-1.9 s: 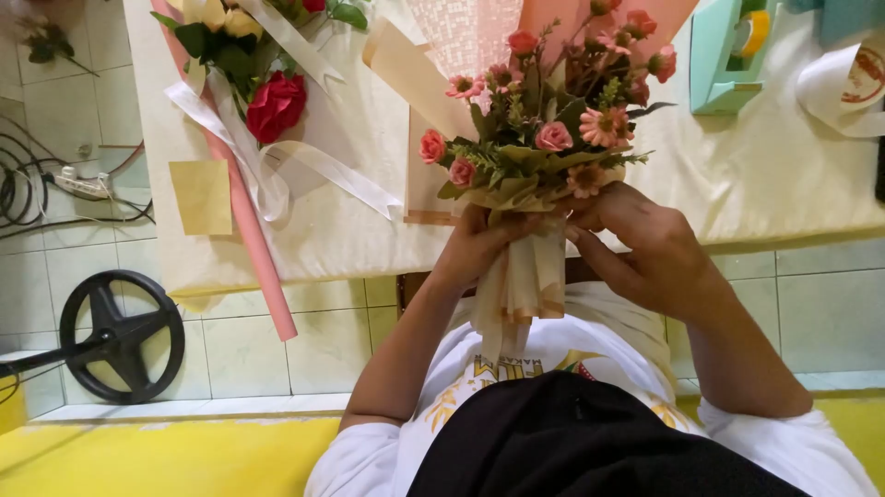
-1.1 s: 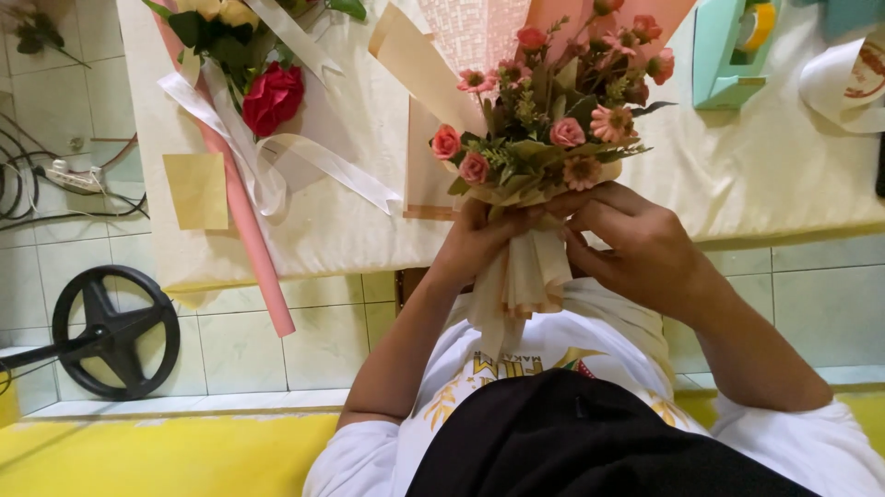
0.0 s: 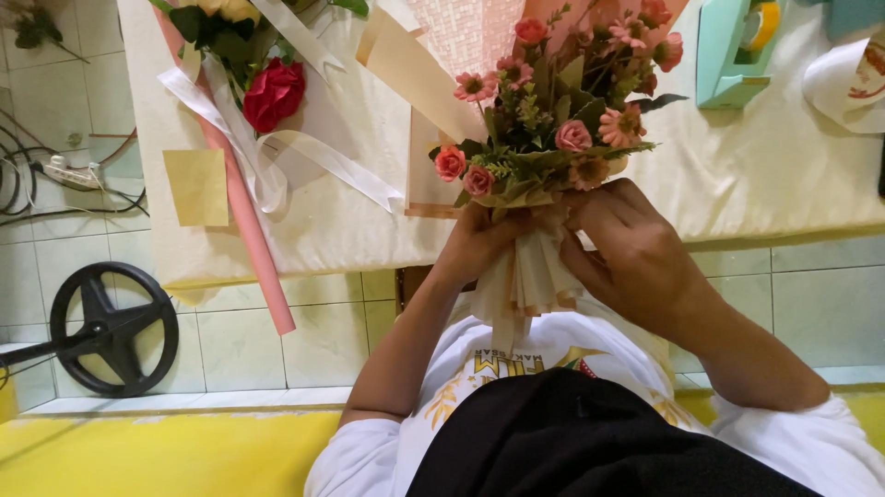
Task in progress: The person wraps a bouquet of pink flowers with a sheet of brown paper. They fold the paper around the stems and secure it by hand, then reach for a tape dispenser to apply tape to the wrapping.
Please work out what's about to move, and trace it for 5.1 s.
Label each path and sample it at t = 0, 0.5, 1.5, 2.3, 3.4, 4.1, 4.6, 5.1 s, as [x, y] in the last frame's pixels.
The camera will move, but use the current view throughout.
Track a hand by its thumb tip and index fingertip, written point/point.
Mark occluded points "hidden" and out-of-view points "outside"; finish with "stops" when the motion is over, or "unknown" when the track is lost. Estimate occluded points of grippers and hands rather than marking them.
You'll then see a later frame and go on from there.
pink flower bouquet: [546, 131] [542, 137] [516, 139] [508, 147] [533, 144] [536, 115] [550, 123] [547, 134]
left hand: [532, 223]/[529, 183] [534, 218]/[527, 187] [510, 214]/[504, 175] [528, 227]/[531, 188] [523, 232]/[519, 194] [541, 208]/[527, 185] [538, 232]/[532, 188] [549, 253]/[549, 211]
right hand: [560, 226]/[575, 233] [559, 220]/[576, 214] [563, 200]/[566, 204] [552, 224]/[558, 222] [556, 206]/[538, 185] [589, 226]/[611, 195] [664, 167]/[659, 165] [594, 197]/[603, 193]

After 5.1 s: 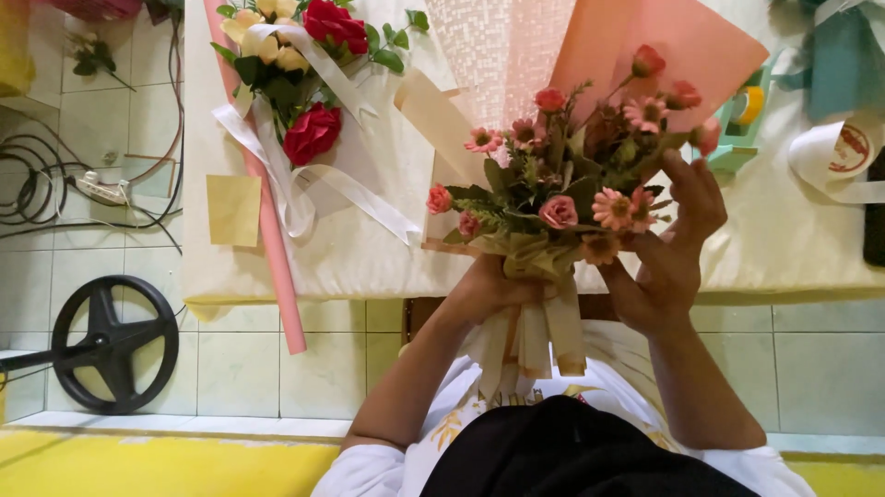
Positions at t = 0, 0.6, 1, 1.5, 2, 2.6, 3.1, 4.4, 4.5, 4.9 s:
pink flower bouquet: [556, 186] [545, 188] [518, 169] [524, 157] [501, 132] [467, 121] [511, 84] [216, 258] [97, 303] [170, 292]
left hand: [554, 292]/[555, 255] [541, 279]/[530, 226] [528, 251]/[521, 219] [546, 257]/[530, 207] [561, 215]/[536, 176] [550, 216]/[523, 187] [556, 247]/[472, 171] [365, 191]/[363, 161] [258, 199]/[244, 168] [302, 204]/[300, 191]
right hand: [596, 243]/[604, 240] [549, 309]/[549, 254] [529, 335]/[514, 257] [602, 296]/[574, 213] [520, 295]/[518, 261] [532, 265]/[513, 233] [554, 207]/[544, 199] [518, 199]/[463, 237] [521, 181]/[471, 212] [519, 181]/[490, 176]

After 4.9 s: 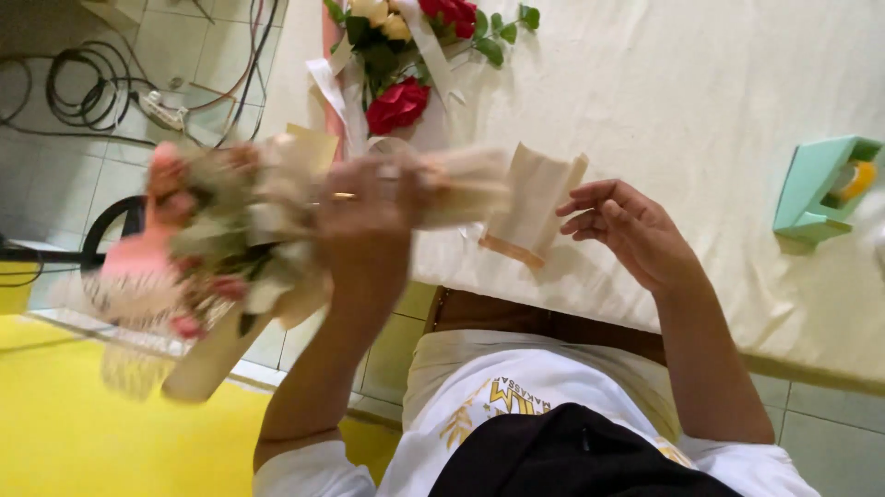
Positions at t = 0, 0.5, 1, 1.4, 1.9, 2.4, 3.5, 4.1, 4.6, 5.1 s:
pink flower bouquet: [263, 235] [596, 112] [643, 120] [705, 147] [721, 159] [750, 148] [729, 141] [714, 127] [709, 138] [709, 138]
brown paper sheet: [532, 204] [532, 204] [532, 204] [532, 204] [532, 204] [532, 204] [532, 204] [532, 204] [560, 192] [547, 201]
left hand: [400, 179]/[405, 167] [651, 232]/[688, 222] [647, 247]/[620, 195] [655, 282]/[627, 226] [663, 310]/[646, 266] [642, 333]/[639, 295] [614, 258]/[637, 295] [575, 273]/[579, 274] [574, 222]/[564, 197] [515, 211]/[502, 179]
right hand: [612, 206]/[577, 193] [590, 279]/[592, 252] [581, 265]/[618, 225] [616, 272]/[649, 199] [659, 247]/[642, 187] [678, 242]/[622, 206] [685, 209]/[811, 189] [650, 212]/[765, 183] [701, 273]/[714, 263] [531, 243]/[579, 189]

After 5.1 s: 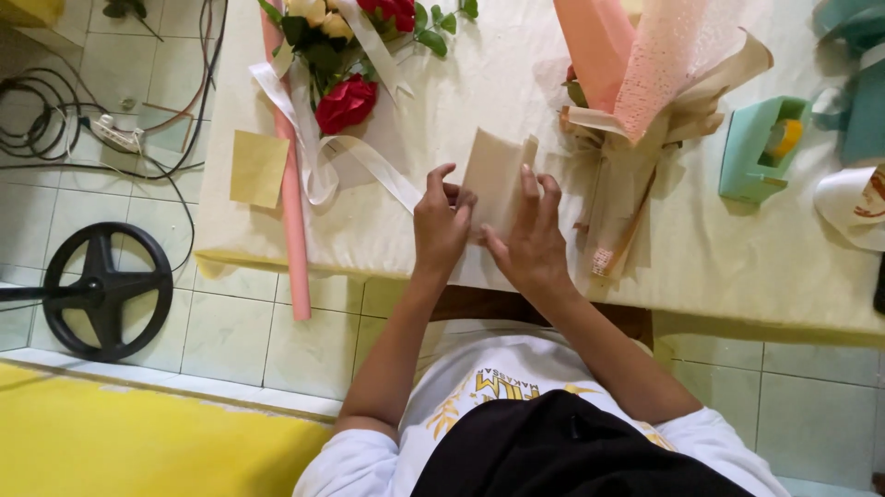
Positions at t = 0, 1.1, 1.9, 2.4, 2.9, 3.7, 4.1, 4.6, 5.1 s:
brown paper sheet: [495, 182] [538, 202] [518, 212] [665, 143] [545, 295] [543, 261] [540, 242] stops
brown paper sheet: hidden hidden hidden [474, 173] [520, 210] [518, 202] hidden hidden hidden
left hand: [470, 197]/[454, 167] [504, 245]/[498, 198] [490, 224]/[502, 225] [394, 202]/[405, 218] [487, 218]/[492, 231] [476, 205]/[491, 217] [450, 215]/[492, 204] [497, 221]/[491, 203] [498, 216]/[503, 213]
right hand: [487, 227]/[525, 168] [500, 252]/[511, 227] [547, 224]/[546, 222] [724, 182]/[721, 205] [575, 242]/[590, 215] [607, 205]/[652, 199] [615, 202]/[625, 204] [597, 201]/[636, 187] [607, 201]/[617, 198]

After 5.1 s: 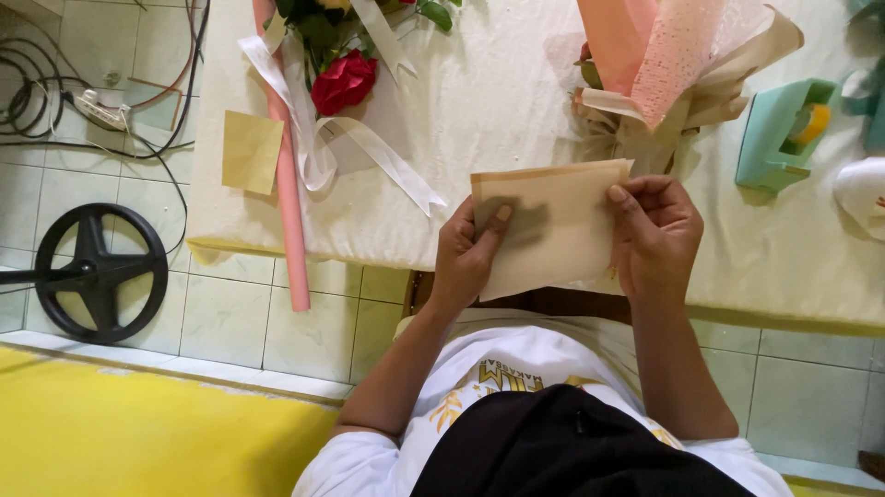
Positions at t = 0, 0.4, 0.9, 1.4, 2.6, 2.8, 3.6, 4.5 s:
brown paper sheet: [548, 228] [544, 225] [525, 203] [532, 214] [558, 227] [604, 217] [634, 195] [637, 200]
left hand: [507, 207]/[512, 203] [502, 201]/[506, 202] [474, 184]/[476, 182] [486, 191]/[490, 193] [544, 207]/[560, 213] [591, 185]/[604, 192] [614, 173]/[622, 163] [621, 181]/[630, 168]
right hand: [621, 190]/[631, 187] [627, 186]/[646, 178] [574, 225]/[606, 170] [566, 218]/[578, 195] [574, 248]/[589, 196] [637, 205]/[661, 204] [667, 182]/[671, 171] [666, 195]/[663, 186]

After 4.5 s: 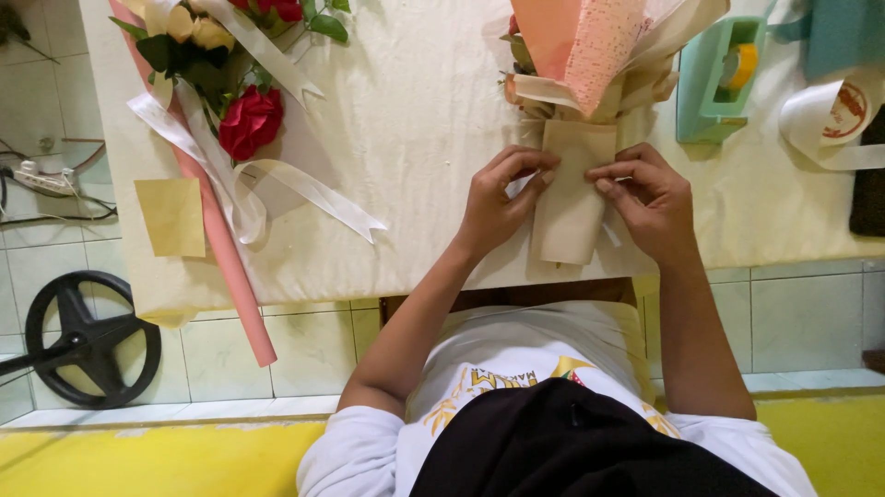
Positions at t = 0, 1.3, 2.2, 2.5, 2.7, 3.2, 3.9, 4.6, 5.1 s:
pink flower bouquet: [588, 80] [588, 80] [596, 68] [595, 75] [594, 76] [585, 78] [579, 63] [565, 86] [693, 158]
brown paper sheet: [571, 191] [574, 191] [592, 181] [587, 192] [579, 193] [569, 195] [567, 185] [520, 183] [506, 167]
left hand: [550, 174]/[555, 160] [551, 192]/[557, 154] [596, 169]/[575, 137] [601, 164]/[569, 134] [598, 163]/[572, 128] [593, 153]/[556, 130] [580, 156]/[545, 120] [541, 130]/[483, 101] [567, 226]/[560, 250]
right hand: [600, 178]/[595, 169] [583, 224]/[600, 162] [606, 167]/[631, 143] [612, 146]/[615, 142] [609, 142]/[614, 138] [592, 141]/[602, 142] [596, 149]/[593, 144] [682, 141]/[674, 142] [760, 156]/[763, 160]

